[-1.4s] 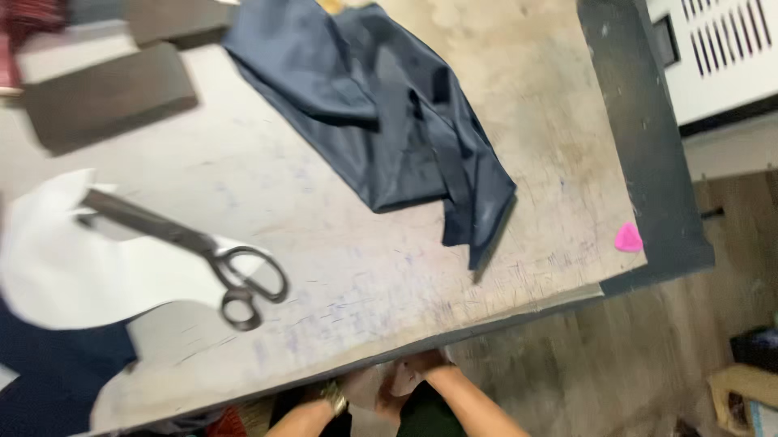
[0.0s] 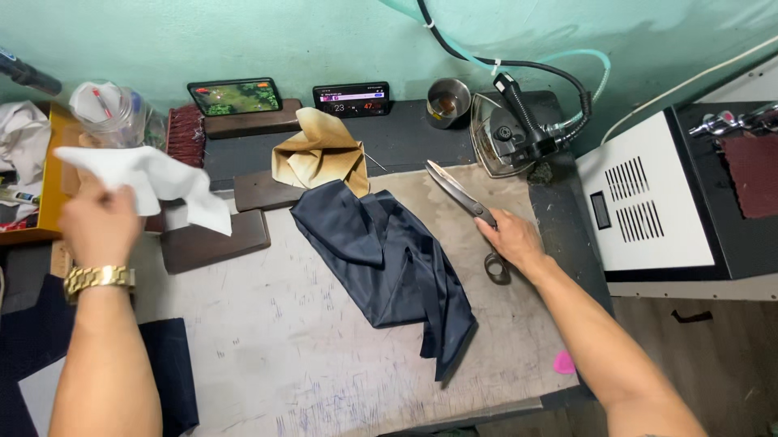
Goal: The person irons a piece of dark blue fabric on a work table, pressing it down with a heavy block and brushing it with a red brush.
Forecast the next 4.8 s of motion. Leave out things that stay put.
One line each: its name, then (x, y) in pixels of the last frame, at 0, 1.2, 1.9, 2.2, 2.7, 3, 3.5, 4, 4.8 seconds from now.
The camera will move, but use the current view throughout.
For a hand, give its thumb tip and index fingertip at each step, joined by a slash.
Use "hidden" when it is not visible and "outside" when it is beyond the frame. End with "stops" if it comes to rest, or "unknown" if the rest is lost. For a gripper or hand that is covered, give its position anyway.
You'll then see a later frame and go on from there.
shiny dark blue lining fabric: (387, 267) (316, 274) (315, 283) (327, 287) (314, 322) (314, 320) (290, 332) (348, 319) (366, 325)
large tailor's scissors: (477, 215) (426, 159) stops
white cloth piece: (152, 182) (200, 183) stops
matte navy fabric pieces: (73, 364) (73, 364) (44, 380) (61, 378) stops
left hand: (120, 182)/(118, 184) (181, 287)/(187, 292) (57, 361)/(33, 354) (219, 276)/(204, 284) (184, 359)/(175, 350) (162, 364)/(158, 382) (157, 366)/(126, 357) (370, 328)/(367, 301) (257, 399)/(200, 392)
right hand: (476, 220)/(486, 216) (468, 209)/(476, 191) (433, 306)/(450, 325) (477, 294)/(478, 283) (410, 315)/(431, 296) (450, 325)/(467, 304) (444, 375)/(449, 354) (513, 349)/(517, 339) (496, 323)/(511, 304)

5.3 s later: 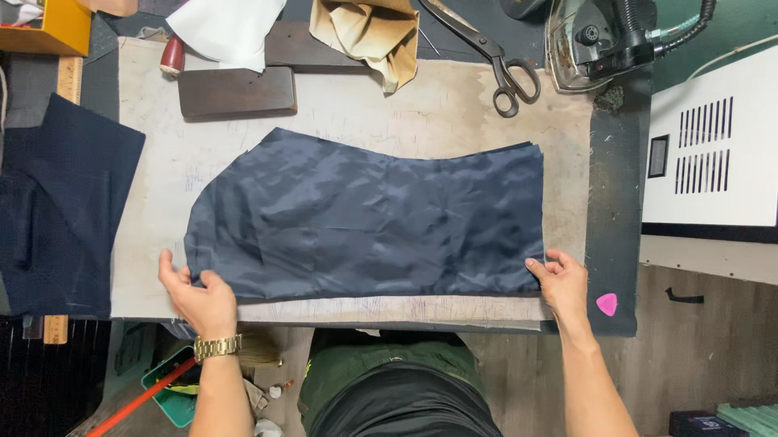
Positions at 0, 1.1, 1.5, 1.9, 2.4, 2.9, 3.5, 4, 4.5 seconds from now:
heavy brown rectangular block: (237, 93) (237, 93) (237, 93) (240, 104) (250, 142) (201, 189) (164, 273) (155, 267) (126, 295)
steam iron with black handle: (596, 42) (596, 42) (596, 42) (596, 42) (612, 48) (418, 214) (238, 211) (235, 213) (199, 253)
left hand: (206, 273)/(163, 250) (311, 216)/(309, 199) (254, 184)/(249, 170) (226, 94)/(229, 71) (270, 162)/(221, 139) (205, 217)/(154, 205) (149, 298)/(101, 279) (151, 290)/(106, 282) (108, 323)/(55, 316)
right hand: (529, 260)/(548, 250) (514, 161)/(510, 138) (540, 113)/(549, 95) (611, 50)/(613, 30) (621, 35)/outside (402, 176)/(424, 197) (172, 206)/(224, 202) (167, 210)/(220, 208) (125, 256)/(183, 250)

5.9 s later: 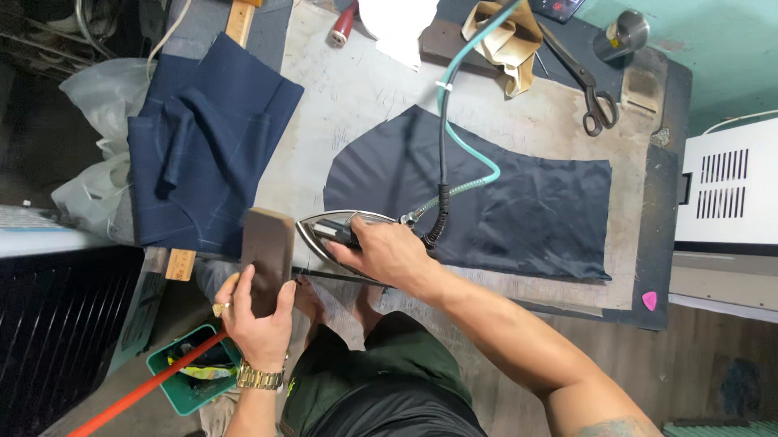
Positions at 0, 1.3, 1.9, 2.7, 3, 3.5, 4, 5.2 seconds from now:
heavy brown rectangular block: (266, 261) (318, 195) (321, 200) stops
steam iron with black handle: (353, 244) (447, 172) (438, 247) (543, 157) (531, 185) (538, 261) (519, 251) (609, 188)
left hand: (289, 281)/(250, 269) (350, 208)/(333, 192) (317, 207)/(316, 193) (318, 291)/(315, 280) (393, 247)/(396, 234) (403, 267)/(402, 256) (374, 234)/(375, 219) (404, 209)/(406, 194)
right hand: (330, 244)/(361, 240) (435, 185)/(445, 167) (421, 266)/(439, 250) (540, 123)/(555, 142) (520, 178)/(530, 169) (531, 288)/(531, 268) (511, 264)/(510, 246) (612, 166)/(625, 184)

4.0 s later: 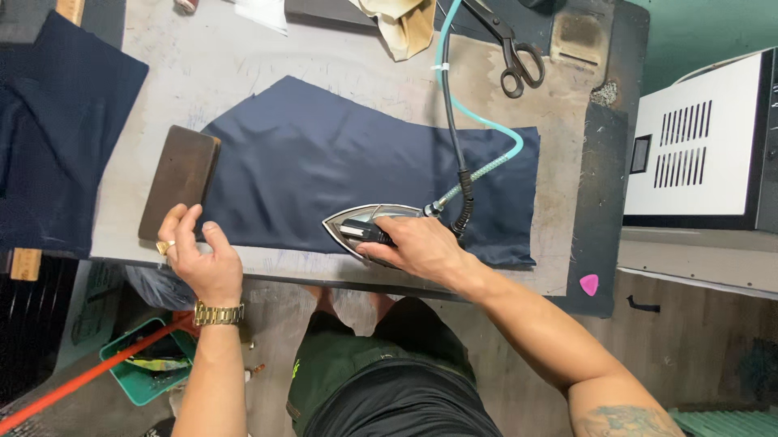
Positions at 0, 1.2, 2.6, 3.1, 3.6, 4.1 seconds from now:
steam iron with black handle: (379, 235) (504, 156) (461, 256) (497, 246) (527, 267) (570, 215)
left hand: (204, 223)/(198, 206) (252, 193)/(252, 176) (297, 236)/(297, 220) (311, 221)/(314, 206) (331, 211)/(334, 195) (311, 208)/(314, 190)
right hand: (362, 251)/(377, 229) (503, 129)/(527, 149) (444, 292)/(459, 266) (485, 269)/(506, 254) (512, 287)/(544, 282) (580, 189)/(589, 207)

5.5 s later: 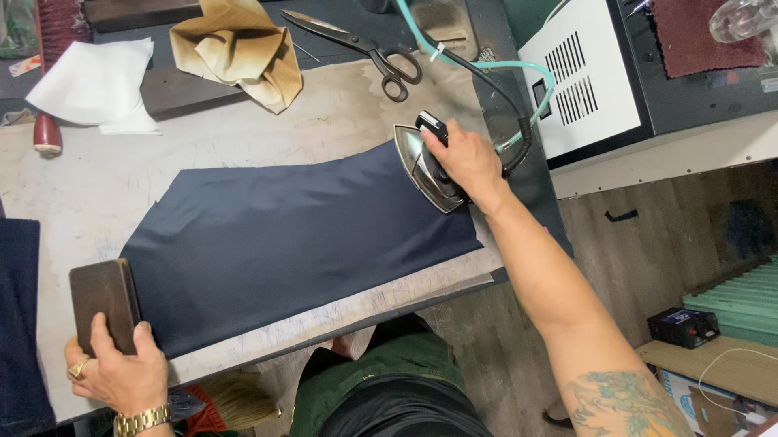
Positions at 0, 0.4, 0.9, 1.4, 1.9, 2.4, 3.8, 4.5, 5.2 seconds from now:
heavy brown rectangular block: (107, 311) (347, 241) (227, 226) (228, 245) (308, 233) (426, 147) (339, 240) (329, 270) (461, 242)
steam iron with black handle: (435, 164) (451, 131) (455, 132) (340, 206) (433, 133) (497, 107) (428, 278) (423, 226) (536, 207)
left hand: (149, 327)/(106, 316) (348, 266)/(336, 244) (255, 249)/(229, 230) (247, 271)/(224, 254) (309, 259)/(297, 235) (421, 175)/(425, 144) (345, 269)/(335, 240) (347, 291)/(326, 276) (467, 260)/(461, 238)
right hand: (424, 136)/(450, 143) (441, 110)/(467, 112) (438, 110)/(454, 119) (319, 208)/(346, 192) (426, 110)/(453, 117) (493, 73)/(509, 89) (424, 306)/(445, 278) (424, 257)/(436, 222) (540, 220)/(550, 198)

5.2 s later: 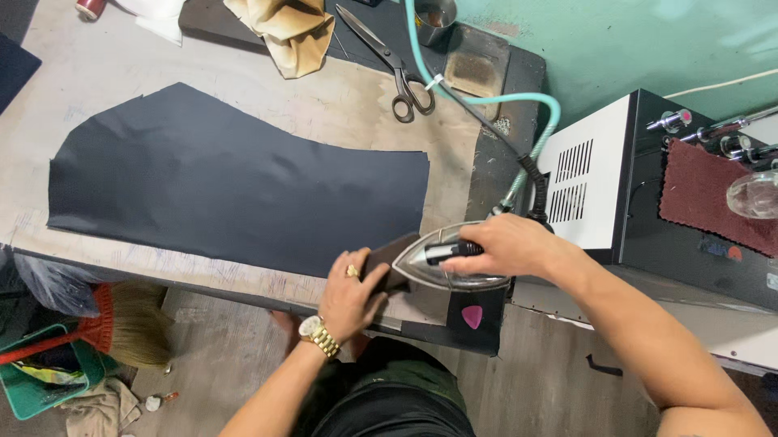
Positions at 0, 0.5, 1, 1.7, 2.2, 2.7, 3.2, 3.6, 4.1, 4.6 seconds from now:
heavy brown rectangular block: (384, 269) (314, 309) (226, 212) (40, 162) (201, 153) (147, 82) (148, 78) (146, 77) (143, 75) (115, 156)
steam iron with black handle: (450, 257) (355, 231) (306, 206) (125, 114) (126, 46) (175, 125) (57, 120) outside outside (55, 220)
left hand: (383, 291)/(384, 265) (320, 342)/(311, 316) (238, 239)/(219, 216) (51, 193)/(29, 167) (195, 179)/(195, 148) (131, 106)/(143, 82) (122, 90)/(149, 85) (118, 96)/(145, 80) (118, 99)/(136, 75) (94, 180)/(102, 151)
right hand: (442, 269)/(472, 260) (339, 221)/(369, 213) (287, 186)/(320, 187) (89, 113)/(140, 109) (75, 24)/(138, 33) (151, 89)/(203, 121) (33, 85)/(92, 123) outside/(8, 149) outside (8, 223)/(78, 239)

